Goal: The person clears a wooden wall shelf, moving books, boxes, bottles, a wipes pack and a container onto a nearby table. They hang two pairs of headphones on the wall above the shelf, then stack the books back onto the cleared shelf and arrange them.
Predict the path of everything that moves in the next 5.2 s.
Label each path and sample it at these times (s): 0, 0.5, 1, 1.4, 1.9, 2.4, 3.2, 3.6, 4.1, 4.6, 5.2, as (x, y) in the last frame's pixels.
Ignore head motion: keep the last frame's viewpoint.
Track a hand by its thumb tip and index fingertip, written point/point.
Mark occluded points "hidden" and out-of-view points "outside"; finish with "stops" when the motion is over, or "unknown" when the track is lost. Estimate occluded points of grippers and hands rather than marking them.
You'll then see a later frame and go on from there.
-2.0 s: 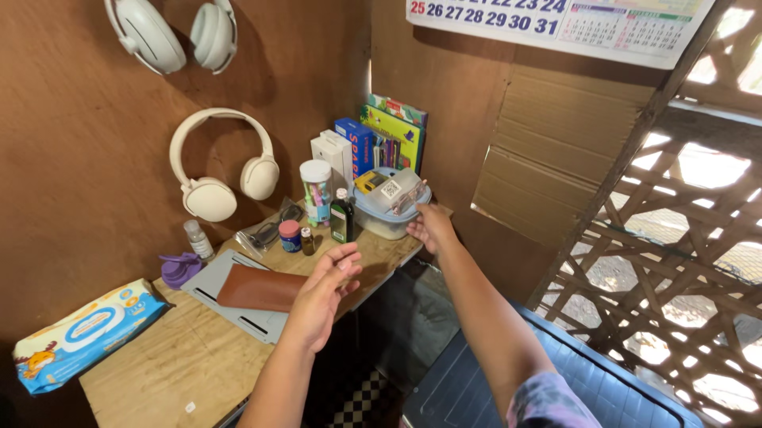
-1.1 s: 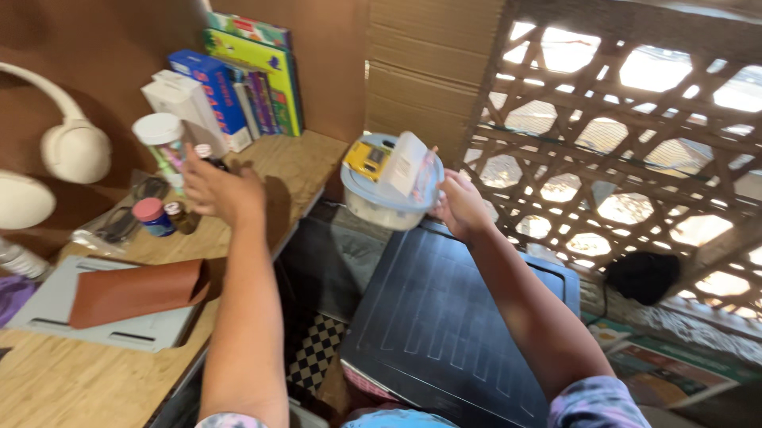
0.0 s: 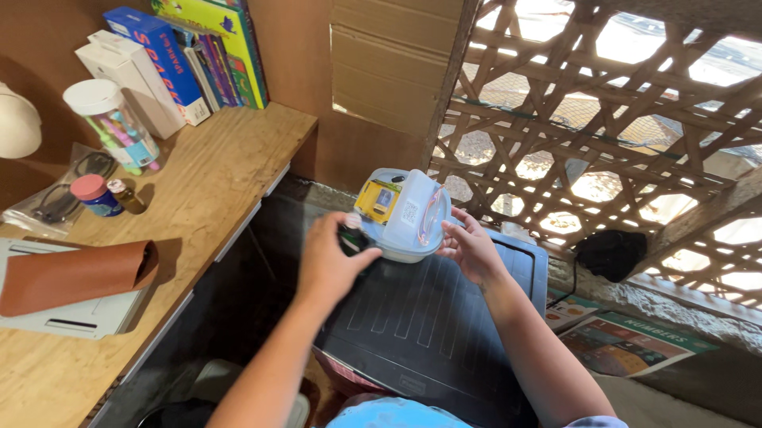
dark green bottle with white cap: (351, 237) (378, 233) (356, 264) stops
small blue jar with pink lid: (95, 195) (95, 195) (106, 195) (115, 194) (154, 166) (338, 273) (384, 284) stops
small amber bottle: (126, 196) (126, 196) (126, 196) (126, 196) (181, 181) (402, 265) (405, 287) stops
left hand: (376, 251)/(347, 222) (404, 249)/(365, 201) (124, 202)/(67, 171) (96, 192)/(95, 167) (155, 181)/(128, 146) (338, 291)/(335, 258) (378, 303)/(378, 284) (368, 303)/(358, 293) (92, 300)/(49, 288) outside outside
right hand: (447, 224)/(448, 210) (455, 213)/(454, 198) (405, 197)/(404, 171) (139, 207)/(135, 169) (177, 198)/(170, 173) (394, 278)/(403, 261) (402, 296)/(408, 283) (412, 304)/(435, 307) (102, 286)/(116, 265) outside outside

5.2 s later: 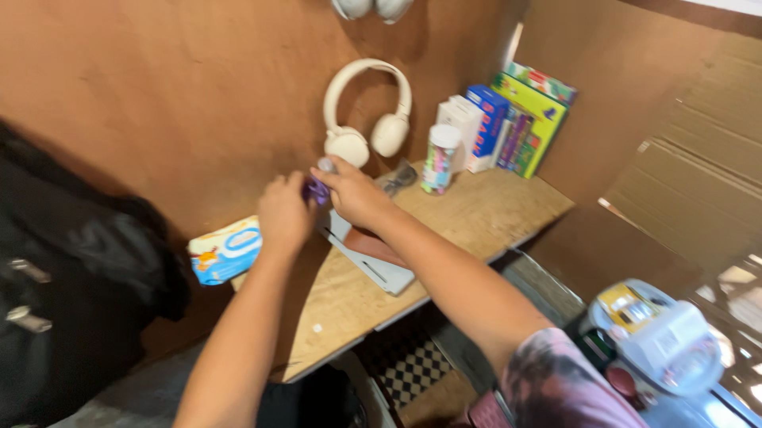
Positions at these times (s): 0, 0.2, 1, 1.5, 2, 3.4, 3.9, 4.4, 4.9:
round purple plastic item: (317, 190) (364, 207) (566, 381) (566, 378) (557, 370) stops
small clear spray bottle: (326, 168) (403, 193) (602, 400) (598, 399) hidden (604, 396) stops
flat gray laptop stand: (371, 259) (371, 259) (371, 259) (371, 259) (371, 259) (456, 339) outside outside outside
brown leather pouch: (374, 246) (374, 246) (374, 246) (374, 246) (374, 246) (496, 355) outside (560, 415) (547, 403)
left hand: (313, 196)/(306, 180) (363, 232)/(360, 207) (561, 390)/(570, 368) (557, 388)/(569, 359) (517, 376)/(519, 334) (456, 405)/(457, 417) outside outside (425, 376)/(427, 377)
right hand: (332, 185)/(307, 166) (412, 227)/(390, 205) (603, 413)/(609, 391) (602, 403)/(603, 377) (555, 354)/(561, 313) (528, 408)/(531, 350) outside outside/(600, 417) outside/(561, 372)

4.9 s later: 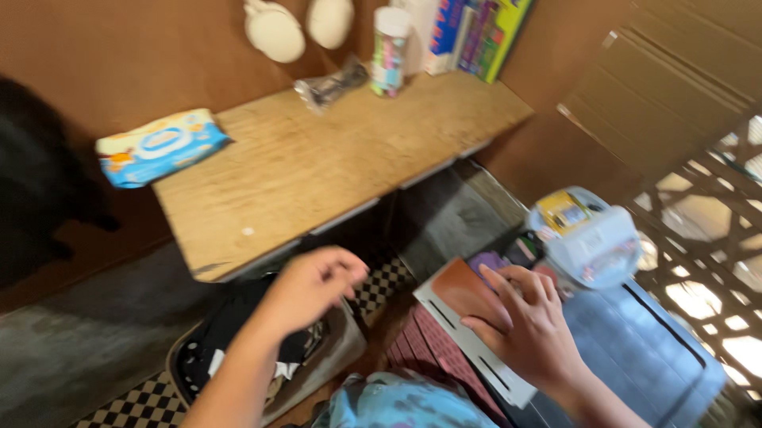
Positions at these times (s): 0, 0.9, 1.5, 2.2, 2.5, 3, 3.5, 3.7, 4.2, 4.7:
blue and yellow wipes pack: (162, 146) (174, 149) (293, 162) (676, 338) (645, 315) (643, 298) stops
eyeglasses in clear plastic bag: (331, 84) (331, 84) (331, 84) (331, 84) (331, 84) (331, 84) (331, 84) (331, 84) (347, 79) (348, 79)
left hand: (356, 274)/(360, 276) (174, 166)/(134, 150) (274, 216)/(251, 171) outside/(625, 359) outside/(623, 378) (581, 395)/(574, 327) (454, 208)/(440, 161) (387, 131)/(375, 98) (341, 103)/(334, 66) (343, 98)/(332, 67)
right hand: (465, 321)/(484, 267) (214, 134)/(212, 140) (352, 175)/(358, 158) (716, 330)/(706, 307) (670, 292)/(668, 279) (651, 259)/(667, 247) (529, 174)/(543, 137) (437, 125)/(457, 71) (378, 67)/(418, 16) (377, 68)/(417, 34)

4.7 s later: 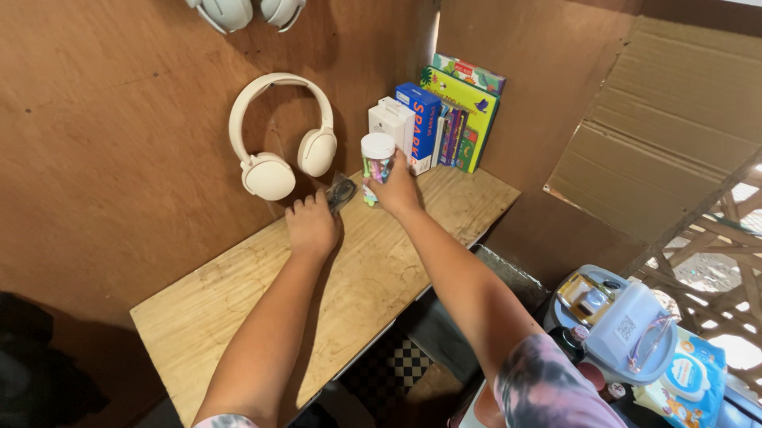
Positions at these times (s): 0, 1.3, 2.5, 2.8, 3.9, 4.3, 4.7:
eyeglasses in clear plastic bag: (338, 194) (667, 415) outside outside stops
clear white-lidded jar of pastel markers: (377, 169) outside outside stops
left hand: (336, 213)/(321, 187) outside/(668, 415) outside (665, 417)/(632, 427) (425, 169)/(369, 132) (426, 170)/(361, 131) (414, 180)/(358, 132)
right hand: (364, 180)/(396, 145) (761, 425)/outside outside outside (467, 130)/(490, 111) (454, 133)/(474, 114) (453, 147)/(461, 129)

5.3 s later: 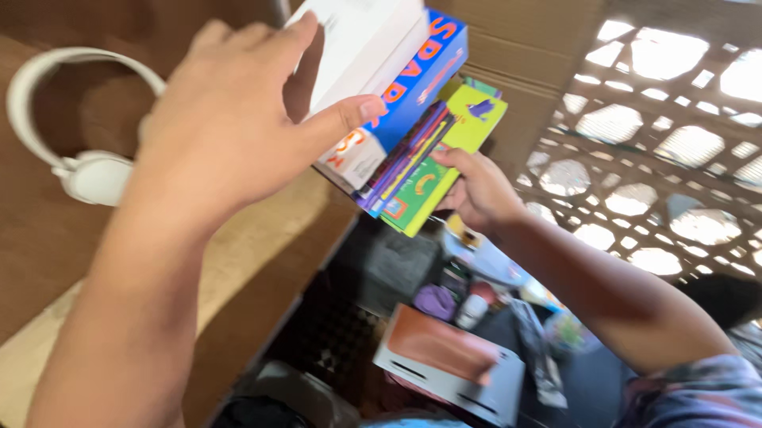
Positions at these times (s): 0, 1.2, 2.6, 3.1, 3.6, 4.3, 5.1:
stack of books and boxes: (393, 107) (716, 334) (680, 319) (680, 319) (666, 315) (655, 321) (651, 316)
black cloth: (724, 303) (724, 303) (720, 295) (722, 299) (625, 262) (668, 245) (742, 308)
left hand: (363, 119)/(304, 37) outside/(750, 304) outside (713, 425)/(725, 390) (679, 364)/(691, 360) (656, 363)/(687, 363) (661, 358)/(689, 363)
right hand: (443, 156)/(424, 146) (662, 322)/(623, 317) (661, 301)/(697, 279) (725, 271)/(719, 264) (587, 225)/(567, 232) (630, 244)/(606, 221) (692, 304)/(650, 284)

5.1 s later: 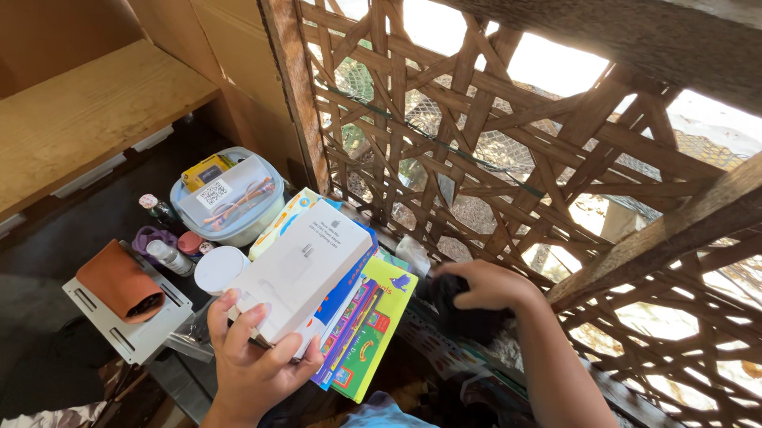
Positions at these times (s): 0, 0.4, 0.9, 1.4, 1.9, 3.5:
stack of books and boxes: (319, 291) (320, 293) (326, 290) (333, 285) (337, 280) (353, 258)
black cloth: (464, 307) (411, 263) (490, 307) (481, 300) (468, 299) hidden
left hand: (311, 335)/(294, 340) (312, 335)/(295, 340) (317, 332)/(300, 333) (321, 328)/(300, 325) (333, 338)/(311, 318) outside
right hand: (456, 299)/(431, 271) (414, 261)/(392, 238) (482, 302)/(481, 285) (478, 293)/(490, 271) (498, 284)/(511, 277) (394, 205)/(428, 149)

